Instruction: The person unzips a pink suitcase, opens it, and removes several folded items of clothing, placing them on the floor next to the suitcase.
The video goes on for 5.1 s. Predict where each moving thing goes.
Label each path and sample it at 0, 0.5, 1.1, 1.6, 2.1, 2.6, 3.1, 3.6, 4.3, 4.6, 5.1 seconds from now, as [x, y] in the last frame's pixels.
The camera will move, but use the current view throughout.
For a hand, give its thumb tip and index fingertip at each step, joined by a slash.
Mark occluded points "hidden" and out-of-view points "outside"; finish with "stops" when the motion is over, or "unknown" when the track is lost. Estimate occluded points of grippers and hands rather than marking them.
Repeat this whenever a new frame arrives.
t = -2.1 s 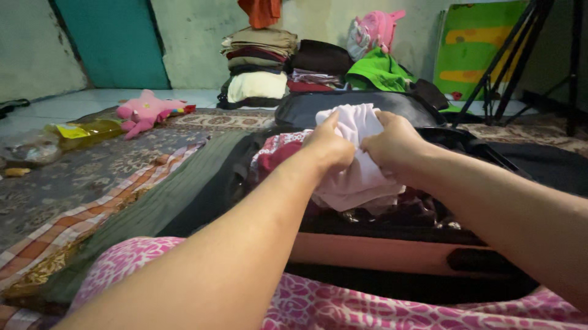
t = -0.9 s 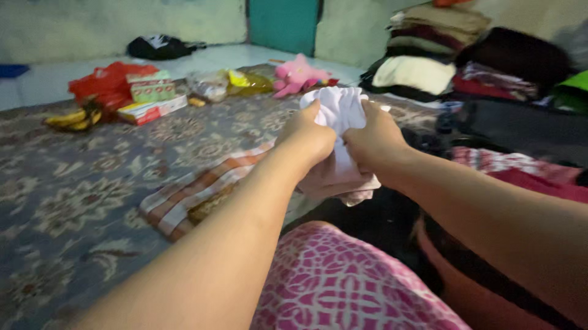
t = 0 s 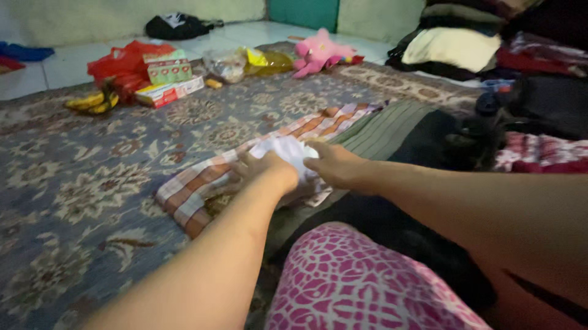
white folded garment: [288, 163] [274, 162] stops
maroon red garment: [556, 167] [556, 167] [556, 167] outside outside outside outside outside outside [576, 171] [462, 96]
left hand: [288, 174]/[269, 156] [491, 147]/[467, 124] outside outside outside outside/[514, 167] outside outside outside outside [519, 102]/[523, 68]
right hand: [309, 163]/[309, 147] [474, 125]/[473, 99] outside outside outside outside outside outside outside outside [561, 85]/[530, 39]

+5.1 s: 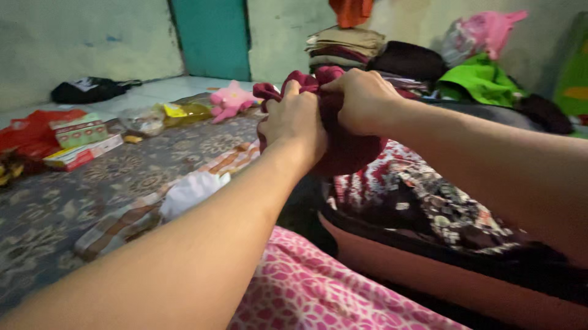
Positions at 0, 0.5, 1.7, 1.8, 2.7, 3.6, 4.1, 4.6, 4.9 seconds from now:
maroon red garment: [333, 124] [274, 149] [222, 180] stops
dark brown batik garment: [441, 206] [441, 206] [441, 206] [441, 206] [528, 210] [542, 211] [558, 207] [552, 208] [543, 209]
left hand: [312, 131]/[312, 109] [239, 157]/[242, 143] [274, 161]/[271, 152] [297, 151]/[289, 148] [457, 208]/[427, 163] [472, 216]/[463, 157] [464, 214]/[462, 160] [461, 210]/[458, 159] [460, 214]/[457, 160]
right hand: [341, 116]/[320, 89] [266, 143]/[246, 122] [272, 155]/[275, 152] [292, 136]/[297, 130] [495, 216]/[512, 183] [572, 214]/outside outside [570, 219]/[585, 201] [569, 215]/outside

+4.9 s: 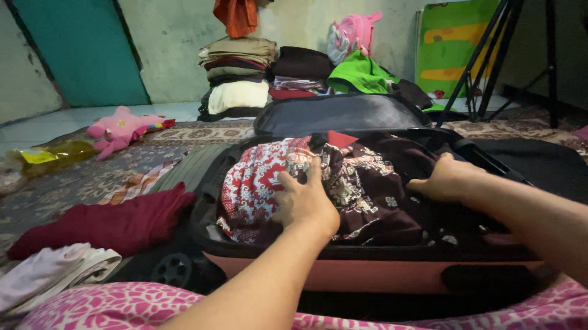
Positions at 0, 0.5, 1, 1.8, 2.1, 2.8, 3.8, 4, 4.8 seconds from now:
dark brown batik garment: [372, 191] [365, 187] [358, 182] [354, 178] [351, 177] [301, 152] [102, 155] [55, 175] [24, 277]
left hand: [322, 209]/[313, 160] [323, 210]/[315, 160] [338, 210]/[343, 175] [324, 203]/[331, 180] [319, 202]/[330, 180] [270, 156]/[277, 130] [2, 134]/[8, 104] outside outside
right hand: [410, 186]/[450, 165] [376, 178]/[402, 144] [351, 214]/[360, 170] [372, 215]/[360, 174] [381, 211]/[359, 175] [325, 161]/[307, 128] [82, 128]/[52, 95] [34, 154]/outside outside

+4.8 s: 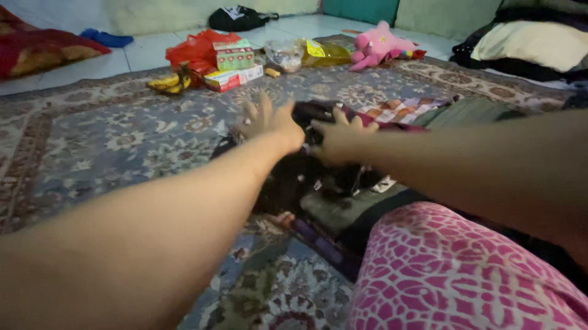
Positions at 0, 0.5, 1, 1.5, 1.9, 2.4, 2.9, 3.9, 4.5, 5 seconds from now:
dark brown batik garment: [301, 160] [299, 154] [303, 149] stops
left hand: [292, 131]/[291, 100] [338, 178]/[323, 155] [586, 154]/[554, 128] outside outside outside outside outside outside outside
right hand: [308, 154]/[314, 125] [341, 188]/[336, 157] [585, 132]/[565, 110] outside outside outside outside outside outside outside

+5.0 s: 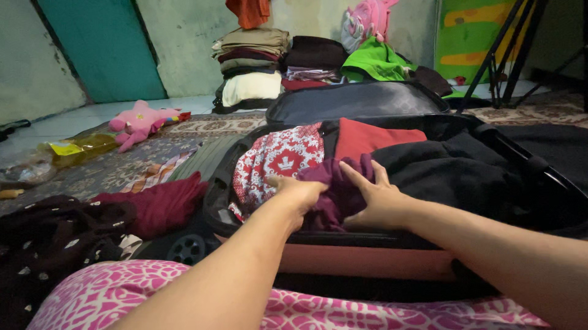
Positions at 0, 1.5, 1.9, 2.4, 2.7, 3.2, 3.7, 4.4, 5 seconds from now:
dark purple garment: [336, 191] [284, 176] [234, 179] [137, 186] [73, 200] outside [6, 256] [69, 220] [69, 220]
left hand: [324, 192]/[292, 186] [255, 142]/[255, 135] [200, 142]/[199, 139] [108, 151]/[104, 135] [54, 165]/[56, 139] outside [41, 265]/[47, 241] [265, 150]/[259, 134] [388, 206]/[379, 182]
right hand: [346, 228]/[342, 163] [276, 149]/[275, 137] [230, 160]/[231, 139] [134, 149]/[141, 134] [83, 152]/[94, 138] outside [70, 254]/[65, 237] [285, 147]/[277, 121] [399, 212]/[402, 176]

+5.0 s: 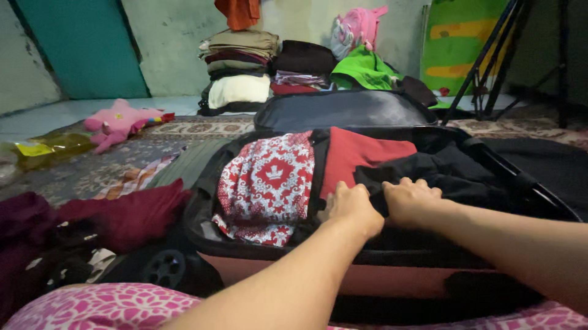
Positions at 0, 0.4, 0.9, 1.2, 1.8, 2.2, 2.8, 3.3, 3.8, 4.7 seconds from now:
black garment: [432, 188] [417, 194] [383, 206] [376, 199] [367, 194] [354, 188] [340, 187] [289, 178] [209, 166] [59, 154]
left hand: [373, 221]/[364, 195] [358, 197]/[349, 187] [342, 161]/[306, 158] [356, 197]/[330, 156] [358, 218]/[345, 178] [349, 226]/[346, 184] [339, 219]/[334, 179] [278, 169]/[275, 133] [201, 153]/[199, 122] [49, 127]/[38, 97]
right hand: [383, 226]/[386, 188] [387, 194]/[384, 179] [353, 156]/[345, 159] [390, 182]/[438, 180] [364, 208]/[393, 168] [357, 215]/[356, 176] [339, 204]/[341, 188] [291, 162]/[293, 130] [209, 160]/[220, 126] [70, 133]/[60, 99]

